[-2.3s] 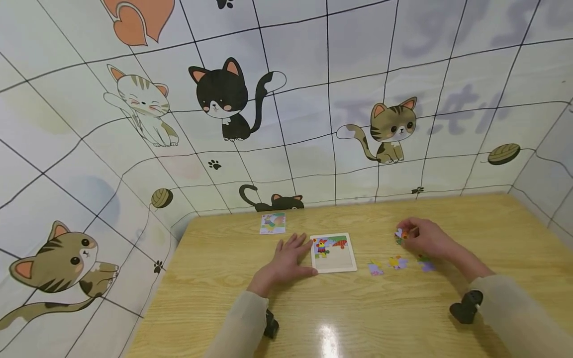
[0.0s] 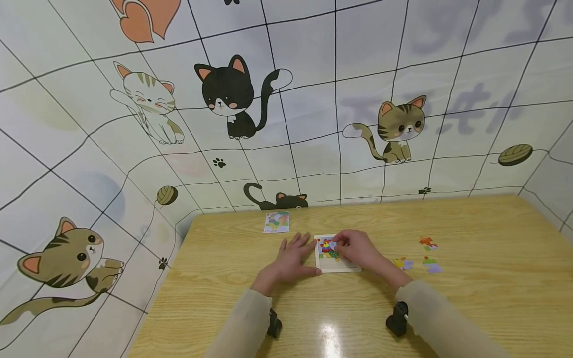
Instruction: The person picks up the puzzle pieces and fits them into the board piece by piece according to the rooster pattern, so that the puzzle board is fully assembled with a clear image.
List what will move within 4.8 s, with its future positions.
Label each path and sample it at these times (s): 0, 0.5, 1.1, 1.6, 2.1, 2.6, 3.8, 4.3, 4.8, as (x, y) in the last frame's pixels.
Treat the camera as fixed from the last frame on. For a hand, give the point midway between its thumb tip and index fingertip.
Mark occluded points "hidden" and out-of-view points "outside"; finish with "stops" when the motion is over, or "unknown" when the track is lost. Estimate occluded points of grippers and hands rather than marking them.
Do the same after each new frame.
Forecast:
right hand: (338, 246) (338, 248) (337, 249) (351, 239) (413, 227) (430, 236) (433, 244) stops

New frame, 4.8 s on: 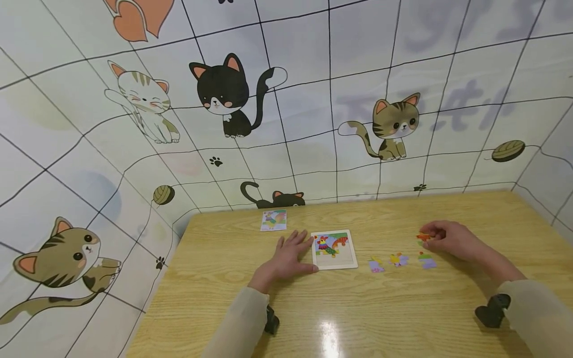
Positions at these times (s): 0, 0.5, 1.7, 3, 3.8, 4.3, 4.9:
orange and red puzzle piece: (424, 237) (425, 234) (347, 243) (339, 246) stops
right hand: (425, 239) (426, 237) (352, 242) (342, 245) (342, 247) stops

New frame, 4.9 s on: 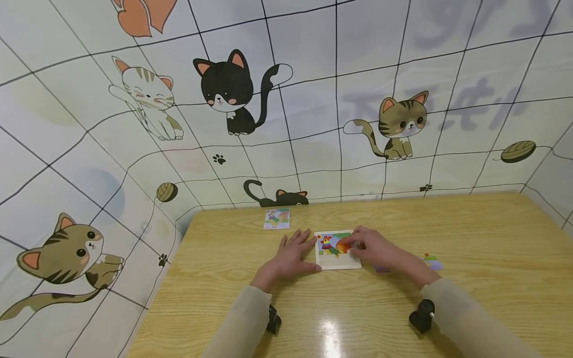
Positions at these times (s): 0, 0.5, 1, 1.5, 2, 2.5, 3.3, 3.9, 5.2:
lavender corner puzzle piece: (381, 268) (381, 268) (380, 267) (380, 264) (379, 264) (363, 256) (328, 257) (325, 259) (324, 260)
right hand: (349, 249) (380, 255) (382, 265) (382, 266) (382, 262) (365, 252) (332, 254) (329, 255) (328, 257)

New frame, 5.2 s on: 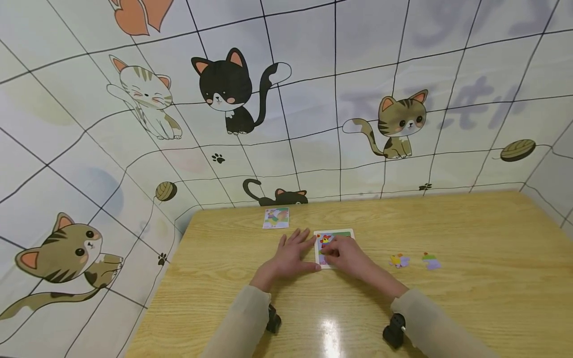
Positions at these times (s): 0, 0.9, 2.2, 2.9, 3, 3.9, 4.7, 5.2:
yellow and lavender puzzle piece: (399, 261) hidden (400, 260) (382, 250) (377, 249) (338, 255) (334, 257) (334, 257)
right hand: (327, 256) (380, 249) (404, 261) (387, 251) (382, 250) (342, 254) (339, 258) (338, 258)

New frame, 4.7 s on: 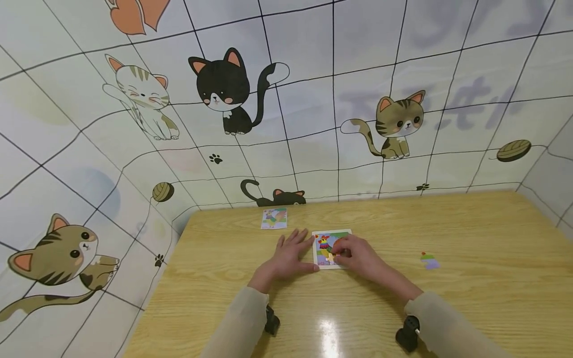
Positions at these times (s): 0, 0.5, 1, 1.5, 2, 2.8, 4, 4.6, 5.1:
right hand: (337, 258) (336, 258) (336, 260) (338, 260) (374, 251) (434, 252) (429, 261) (431, 261) (422, 262)

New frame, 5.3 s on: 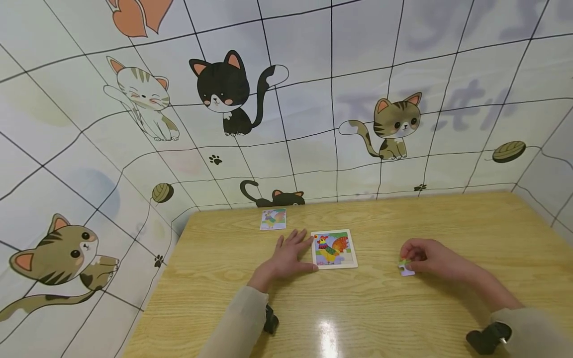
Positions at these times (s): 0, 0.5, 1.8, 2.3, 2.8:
green and lavender puzzle piece: (406, 266) (367, 258) (346, 256) stops
right hand: (408, 263) (372, 254) (349, 255) stops

